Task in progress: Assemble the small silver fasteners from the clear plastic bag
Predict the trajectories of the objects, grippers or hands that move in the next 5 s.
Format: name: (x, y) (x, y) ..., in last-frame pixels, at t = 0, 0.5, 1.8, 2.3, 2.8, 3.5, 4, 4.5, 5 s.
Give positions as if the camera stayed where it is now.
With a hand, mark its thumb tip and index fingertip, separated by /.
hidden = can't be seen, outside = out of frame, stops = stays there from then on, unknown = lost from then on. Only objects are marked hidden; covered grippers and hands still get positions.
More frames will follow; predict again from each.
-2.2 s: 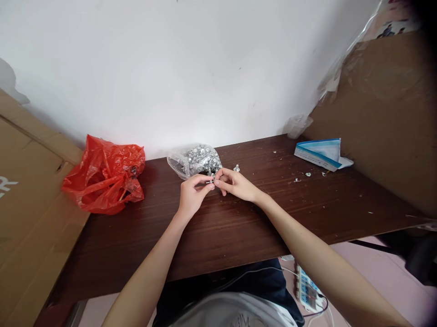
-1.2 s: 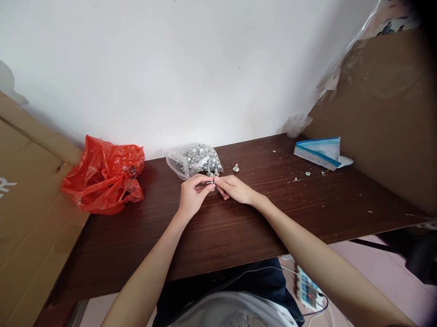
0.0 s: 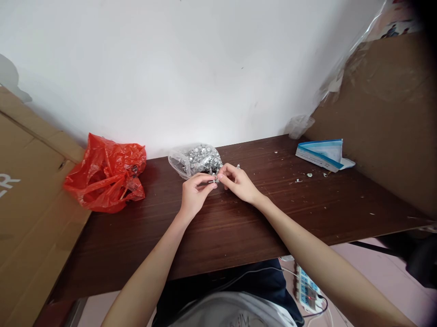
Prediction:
right hand: (217, 175)/(221, 180) (216, 176)/(221, 187) (216, 179)/(217, 181) (215, 182)/(215, 180) (216, 177)/(221, 187) (215, 176)/(221, 189) (215, 175)/(223, 189) stops

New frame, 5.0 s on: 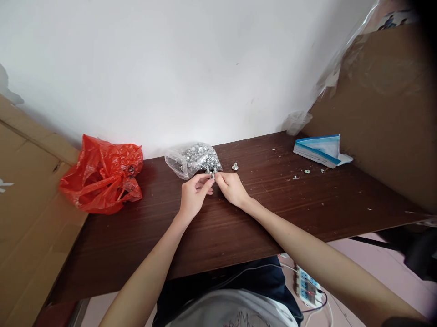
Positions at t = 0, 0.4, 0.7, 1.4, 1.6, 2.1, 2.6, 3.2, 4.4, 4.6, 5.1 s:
left hand: (214, 182)/(213, 178) (215, 184)/(214, 178) (214, 183)/(213, 178) (214, 184)/(213, 178) (214, 183)/(214, 183) (211, 178)/(211, 186) (210, 179)/(211, 189) (209, 179)/(211, 191) (212, 177)/(213, 189) (218, 182)/(216, 188) (214, 178)/(214, 185)
right hand: (215, 174)/(222, 187) (214, 173)/(220, 187) (214, 173)/(219, 187) (214, 173)/(219, 187) (213, 173)/(219, 188) (212, 174)/(215, 191) (211, 175)/(215, 193) (209, 178)/(209, 195) (213, 174)/(215, 192) (213, 172)/(219, 188) (215, 171)/(220, 187)

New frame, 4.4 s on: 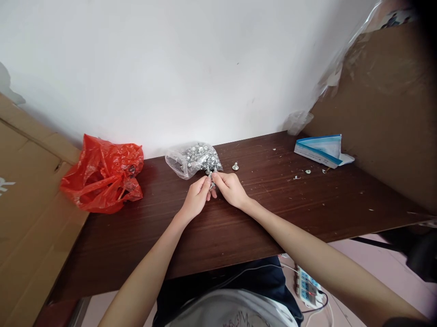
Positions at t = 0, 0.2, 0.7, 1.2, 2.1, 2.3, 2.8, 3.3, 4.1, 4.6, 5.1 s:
left hand: (212, 177)/(213, 189) (218, 182)/(215, 188) (214, 178)/(214, 185) (212, 177)/(212, 185) (204, 172)/(213, 186) (204, 173)/(212, 178) (209, 177)/(213, 179) (215, 183)/(214, 187) (214, 182)/(215, 190) (213, 182)/(215, 193) (215, 183)/(214, 183)
right hand: (212, 174)/(215, 192) (213, 172)/(219, 188) (215, 171)/(220, 187) (215, 171)/(220, 188) (216, 169)/(223, 185) (217, 168)/(226, 184) (217, 168)/(225, 184) (216, 169)/(225, 184) (215, 170)/(223, 185) stops

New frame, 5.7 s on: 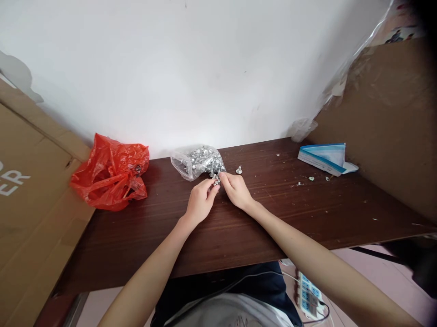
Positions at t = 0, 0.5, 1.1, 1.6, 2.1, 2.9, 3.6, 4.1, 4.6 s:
left hand: (218, 186)/(221, 185) (213, 184)/(215, 179) (210, 182)/(212, 176) (212, 183)/(213, 179) (211, 185)/(213, 182) (211, 185)/(215, 179) (213, 184)/(217, 182) stops
right hand: (220, 173)/(225, 186) (214, 179)/(219, 190) (212, 181)/(212, 178) (213, 181)/(215, 177) (211, 183)/(211, 181) (213, 183)/(214, 179) (213, 188)/(214, 183) stops

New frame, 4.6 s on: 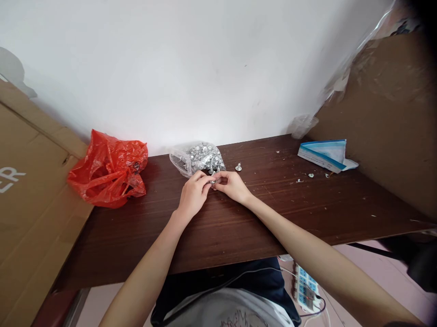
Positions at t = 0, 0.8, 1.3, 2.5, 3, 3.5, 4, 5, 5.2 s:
left hand: (210, 184)/(216, 181) (212, 179)/(211, 189) (207, 174)/(211, 180) (214, 178)/(213, 198) (206, 173)/(211, 180) (213, 178)/(219, 186) (211, 176)/(215, 182) (211, 178)/(214, 176) (210, 177)/(214, 177)

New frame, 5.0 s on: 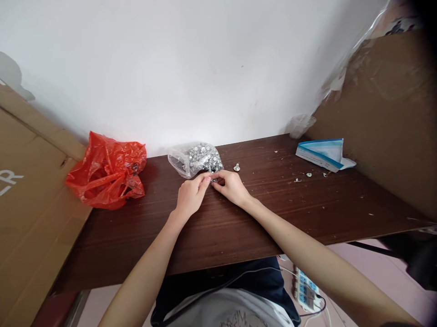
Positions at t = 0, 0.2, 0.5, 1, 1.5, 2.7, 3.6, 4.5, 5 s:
left hand: (209, 179)/(212, 177) (208, 178)/(212, 177) (209, 179)/(213, 179) (209, 179)/(212, 180) (207, 176)/(210, 188) (209, 179)/(210, 175) (216, 183)/(214, 177) (215, 182)/(212, 178) (211, 177)/(207, 173)
right hand: (214, 183)/(209, 180) (214, 183)/(209, 180) (213, 184)/(208, 181) (211, 186)/(210, 182) (207, 187)/(210, 182) (211, 175)/(212, 186) (217, 171)/(224, 185) (211, 170)/(218, 186) (207, 170)/(213, 185)

